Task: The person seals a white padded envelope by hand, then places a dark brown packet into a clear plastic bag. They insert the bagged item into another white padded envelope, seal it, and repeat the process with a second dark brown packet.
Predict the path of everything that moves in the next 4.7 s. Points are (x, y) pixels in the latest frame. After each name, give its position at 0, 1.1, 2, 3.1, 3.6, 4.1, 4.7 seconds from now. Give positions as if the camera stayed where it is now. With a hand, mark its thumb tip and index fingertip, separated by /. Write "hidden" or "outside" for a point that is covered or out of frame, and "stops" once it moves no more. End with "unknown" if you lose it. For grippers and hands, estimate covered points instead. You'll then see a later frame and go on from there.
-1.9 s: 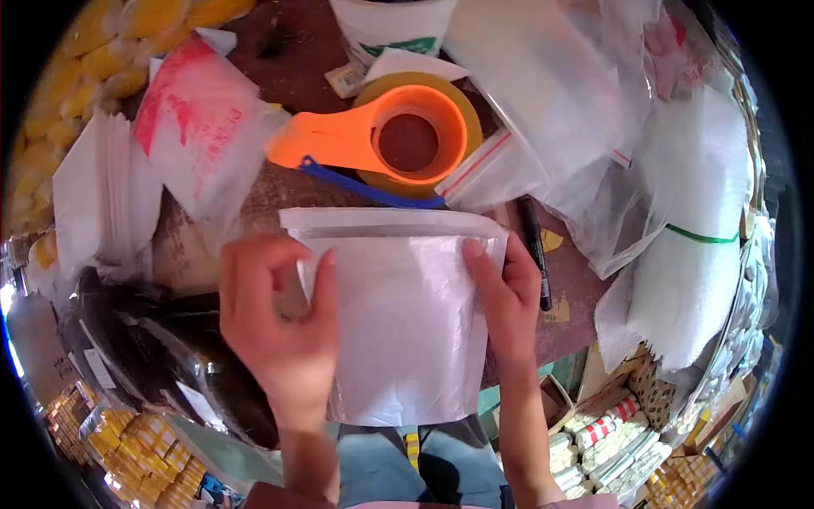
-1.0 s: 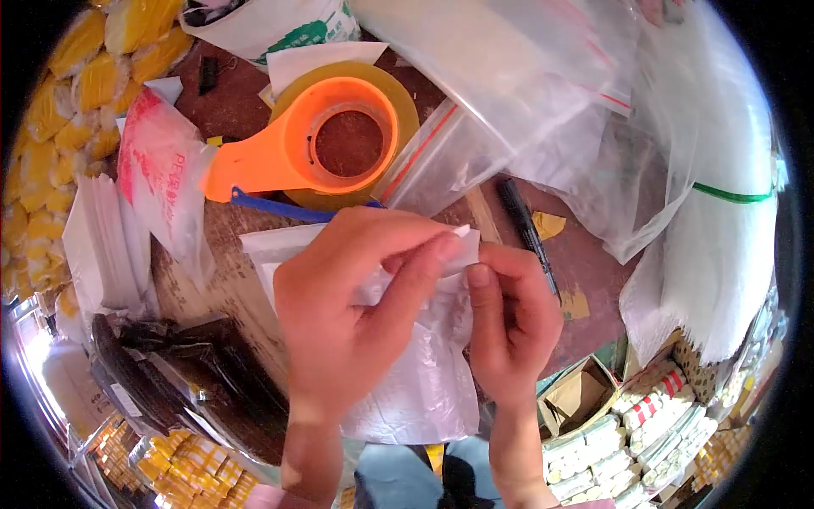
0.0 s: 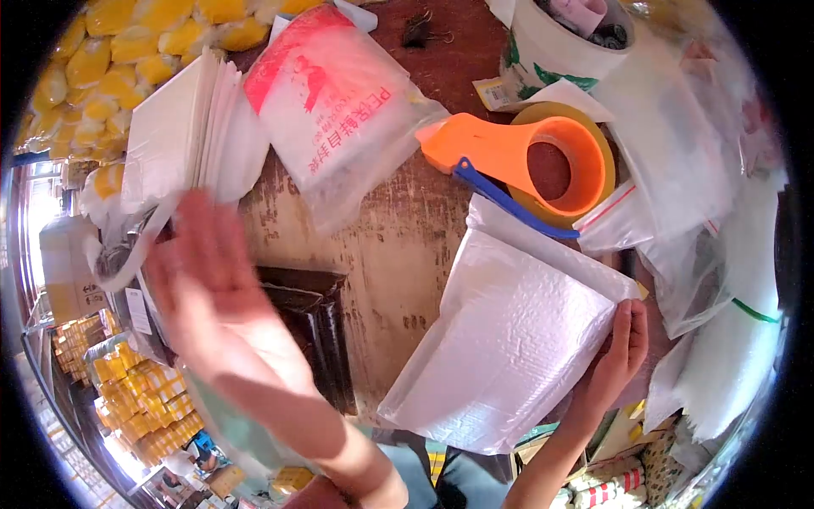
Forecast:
white padded envelope: (511, 333) (514, 327) (502, 333) (525, 325) (503, 336) (493, 347) (487, 374)
white adhesive liner strip: (134, 261) (173, 303) (164, 218) hidden hidden hidden hidden
left hand: (182, 249)/(175, 221) (313, 355)/(302, 344) (138, 271)/(158, 265) (453, 242)/(439, 211) (504, 318)/(501, 283) (480, 308)/(467, 285) (460, 342)/(458, 324)
right hand: (627, 309)/(621, 301) (589, 304)/(598, 288) (571, 316)/(579, 302) (684, 315)/(656, 273) (552, 316)/(565, 281) (542, 322)/(551, 297) (541, 355)/(540, 328)

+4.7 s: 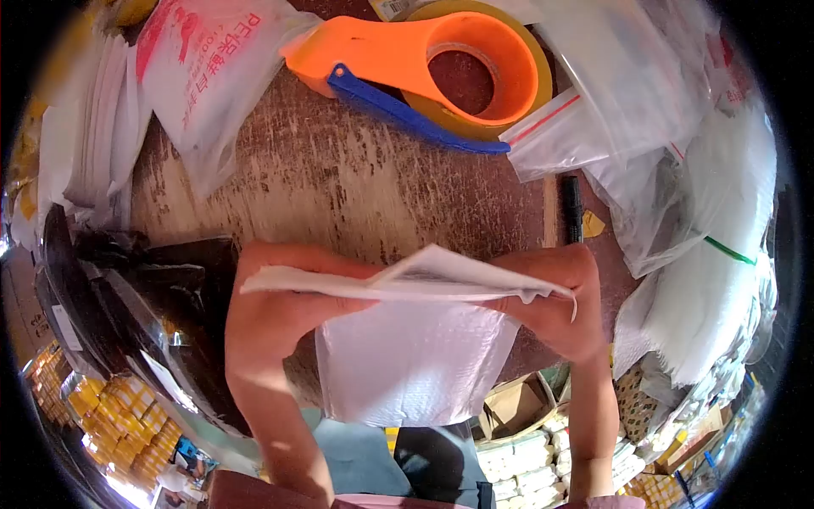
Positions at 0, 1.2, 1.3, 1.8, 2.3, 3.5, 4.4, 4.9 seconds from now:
white padded envelope: (413, 341) (424, 390) (424, 382) (445, 369) (448, 371) (477, 373) (500, 372) (504, 365)
left hand: (372, 304)/(367, 282) (361, 402)/(368, 375) (355, 400)/(368, 381) (352, 378)/(352, 376) (356, 383)/(341, 371) (434, 393)/(444, 379) (467, 397)/(480, 349) (507, 389)/(520, 341)
right hand: (481, 310)/(474, 276) (506, 354)/(488, 343) (511, 356)/(494, 344) (540, 354)/(513, 350) (536, 353)/(528, 354) (522, 358)/(511, 346) (543, 360)/(544, 363) (549, 361)/(546, 364)

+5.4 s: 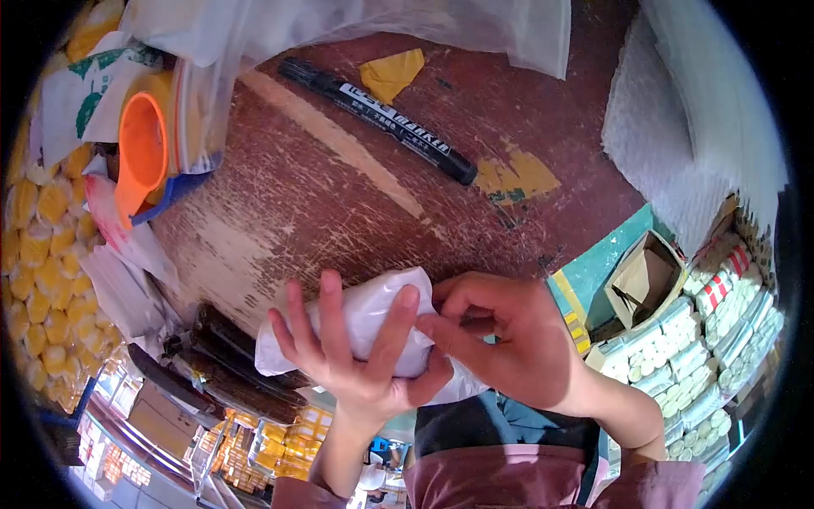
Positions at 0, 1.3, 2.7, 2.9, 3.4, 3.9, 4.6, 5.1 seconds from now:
white padded envelope: (369, 331) (354, 359) hidden hidden (356, 355) (366, 351) (406, 327) (401, 328)
left hand: (447, 351)/(412, 291) (306, 365)/(264, 323) (351, 403)/(348, 377) (345, 397)/(355, 375) (319, 371)/(314, 368) (338, 374)/(325, 362) (346, 371)/(295, 347) (342, 356)/(277, 334)
right hand: (433, 328)/(447, 330) (245, 373)/(238, 339) (311, 367)/(301, 333) (335, 368)/(308, 330) (337, 377)/(304, 335) (301, 394)/(285, 338) (396, 377)/(400, 317) (399, 367)/(437, 304)

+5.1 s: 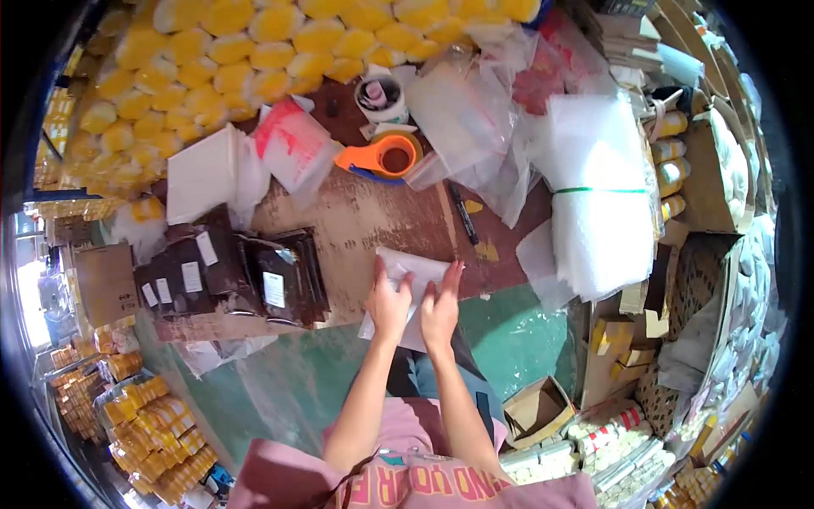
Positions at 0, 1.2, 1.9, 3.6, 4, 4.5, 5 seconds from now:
white padded envelope: (412, 295) (349, 310) (396, 309) (390, 259) stops
left hand: (408, 275)/(380, 256) (334, 335)/(327, 310) (266, 355)/(272, 351) (87, 295)/(87, 296) (127, 284)/(116, 277) (270, 303)/(274, 242) (268, 299)/(283, 244)
right hand: (431, 287)/(458, 265) (341, 305)/(377, 274) (392, 305)/(394, 301) (378, 305)/(379, 304) (315, 306)/(327, 286) (304, 316)/(318, 299) (368, 282)/(429, 261)

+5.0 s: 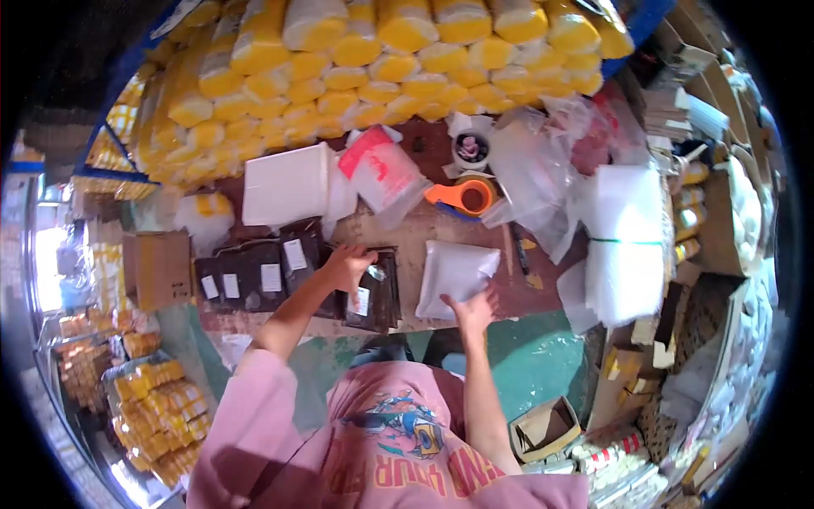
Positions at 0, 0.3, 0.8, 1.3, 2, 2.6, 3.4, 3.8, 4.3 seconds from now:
white padded envelope: (455, 280) (449, 279) (427, 249) stops
dark brown labeled packet: (365, 293) (365, 306) (381, 346) (483, 320) (516, 332) (506, 325) (502, 332) (517, 351) (493, 377)
left hand: (354, 305)/(373, 259) (355, 320)/(372, 295) (362, 355)/(358, 324) (455, 298)/(449, 292) (499, 302)/(492, 296) (476, 281)/(469, 286) (495, 290)/(491, 279) (514, 222)/(512, 202) (539, 199)/(530, 175)
right hand: (443, 298)/(492, 285) (445, 290)/(468, 280) (444, 292)/(445, 272) (517, 338)/(510, 317) (531, 351)/(532, 326) (528, 344)/(529, 323) (520, 347)/(524, 324) (536, 370)/(536, 350) (510, 396)/(511, 379)

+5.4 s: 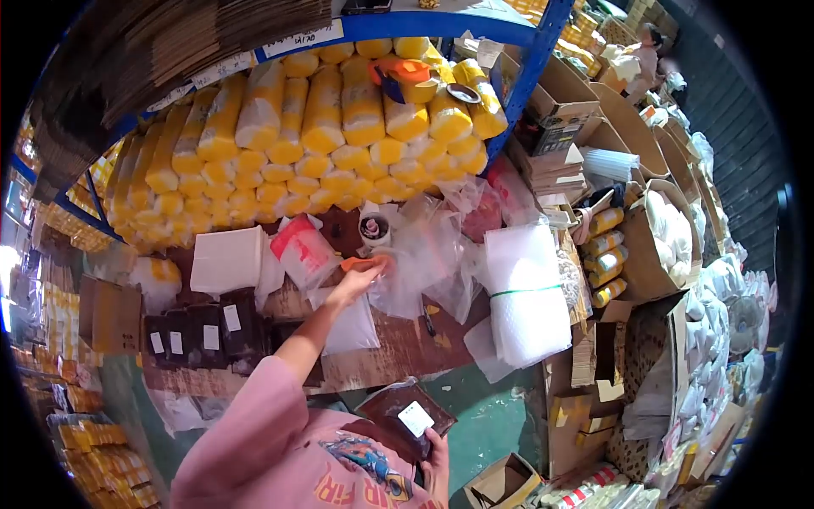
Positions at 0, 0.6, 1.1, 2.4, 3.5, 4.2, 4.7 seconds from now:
dark brown labeled packet: (407, 417) (393, 397) (351, 340) (333, 334) stops
clear zip plastic bag: (413, 261) (338, 296) (275, 336) (268, 370) (313, 350) (314, 382) (311, 387)
left hand: (385, 267)/(387, 269) (285, 291)/(285, 287) (254, 349)/(256, 352) (222, 376)/(227, 365) (320, 388)/(325, 367) (333, 406)/(335, 404) (332, 414)/(337, 413)
right hand: (426, 431)/(433, 415) (412, 405)/(413, 387) (349, 334)/(345, 309) (320, 347)/(314, 351) (322, 376)/(329, 380) (331, 397)/(338, 412) (334, 407)/(340, 422)

